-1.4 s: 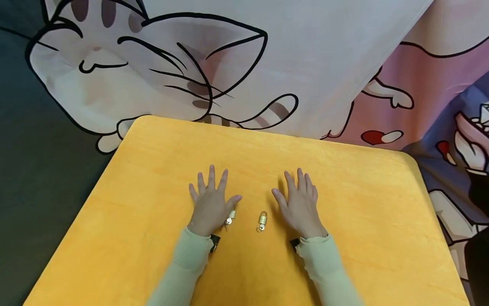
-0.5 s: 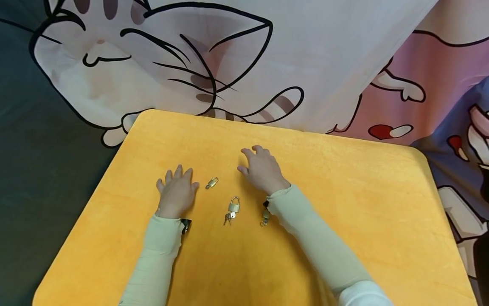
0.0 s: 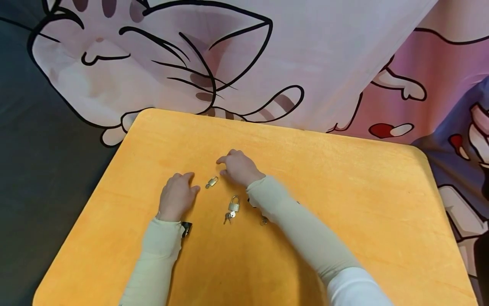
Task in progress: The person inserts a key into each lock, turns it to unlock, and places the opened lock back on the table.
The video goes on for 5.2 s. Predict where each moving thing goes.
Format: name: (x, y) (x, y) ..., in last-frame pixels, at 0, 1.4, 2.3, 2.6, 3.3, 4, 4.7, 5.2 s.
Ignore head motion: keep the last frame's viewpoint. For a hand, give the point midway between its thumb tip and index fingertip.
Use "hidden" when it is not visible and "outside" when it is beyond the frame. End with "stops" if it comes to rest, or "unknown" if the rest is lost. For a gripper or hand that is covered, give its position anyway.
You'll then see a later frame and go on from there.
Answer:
small brass padlock: (213, 181) (224, 181) (255, 177) (261, 178) (262, 181) stops
left hand: (194, 181) (219, 186) (250, 182) (256, 182) (258, 186) stops
right hand: (217, 168) (224, 180) (255, 176) (261, 177) (263, 181) stops

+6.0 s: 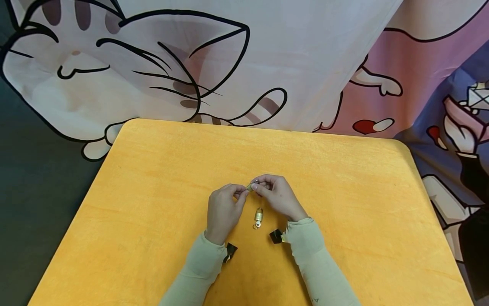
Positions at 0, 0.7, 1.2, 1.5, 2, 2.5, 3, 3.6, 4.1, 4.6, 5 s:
small brass padlock: (250, 186) (250, 187) (249, 187) (246, 185) (237, 178) (235, 178) (238, 175) stops
left hand: (247, 193) (246, 192) (245, 193) (242, 192) (228, 189) (223, 198) (221, 210) (221, 217) (223, 223) stops
right hand: (251, 186) (250, 186) (249, 186) (246, 185) (235, 175) (232, 175) (237, 173) (228, 188) (223, 207) (224, 211) (227, 213)

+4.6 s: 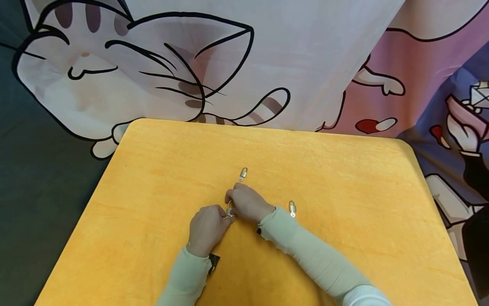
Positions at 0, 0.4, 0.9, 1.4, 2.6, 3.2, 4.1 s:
large brass padlock: (230, 209) (233, 211) (237, 210) (244, 204) (248, 182) (247, 183) (245, 188)
bunch of silver keys: hidden hidden hidden (236, 221) (237, 202) (240, 199) (242, 198)
left hand: (229, 221) (229, 222) (229, 221) (233, 224) (236, 208) (239, 203) (239, 202)
right hand: (228, 209) (231, 211) (233, 213) (240, 206) (247, 179) (247, 180) (245, 185)

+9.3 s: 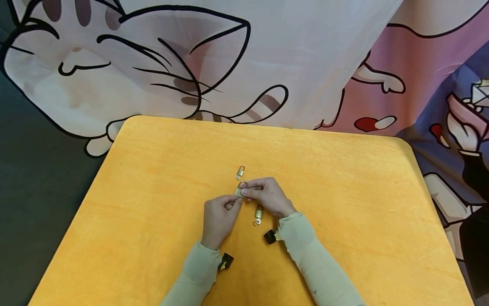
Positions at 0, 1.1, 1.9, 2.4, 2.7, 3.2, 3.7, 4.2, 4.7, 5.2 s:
large brass padlock: (240, 191) (239, 192) (240, 192) (240, 191) (240, 190) (242, 190) (251, 178) (258, 173) stops
bunch of silver keys: (238, 198) (238, 200) (238, 199) (238, 199) (239, 198) (244, 193) (249, 188) (254, 185) stops
left hand: (241, 200) (239, 202) (239, 200) (240, 200) (240, 200) (243, 202) (245, 204) (245, 204) (244, 205) (230, 194)
right hand: (240, 191) (239, 192) (239, 191) (240, 191) (240, 190) (242, 188) (252, 176) (260, 172) (264, 170) (264, 182)

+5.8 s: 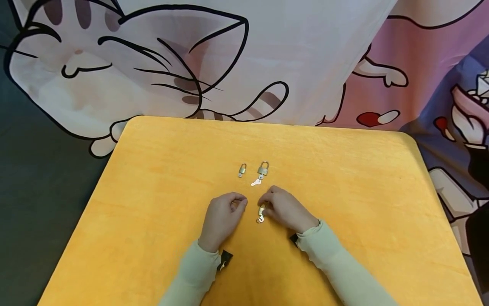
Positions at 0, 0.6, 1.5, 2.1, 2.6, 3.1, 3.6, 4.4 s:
medium brass padlock: (261, 210) (263, 213) (264, 191) (261, 195) (260, 196) (265, 191) (262, 192) (262, 194)
small silver key with ring: (261, 219) (260, 220) (260, 197) stops
left hand: (246, 203) (259, 215) (264, 201) (258, 202) stops
right hand: (260, 210) (261, 214) (263, 191) (259, 195) (259, 197) (263, 191) (261, 193) (260, 194)

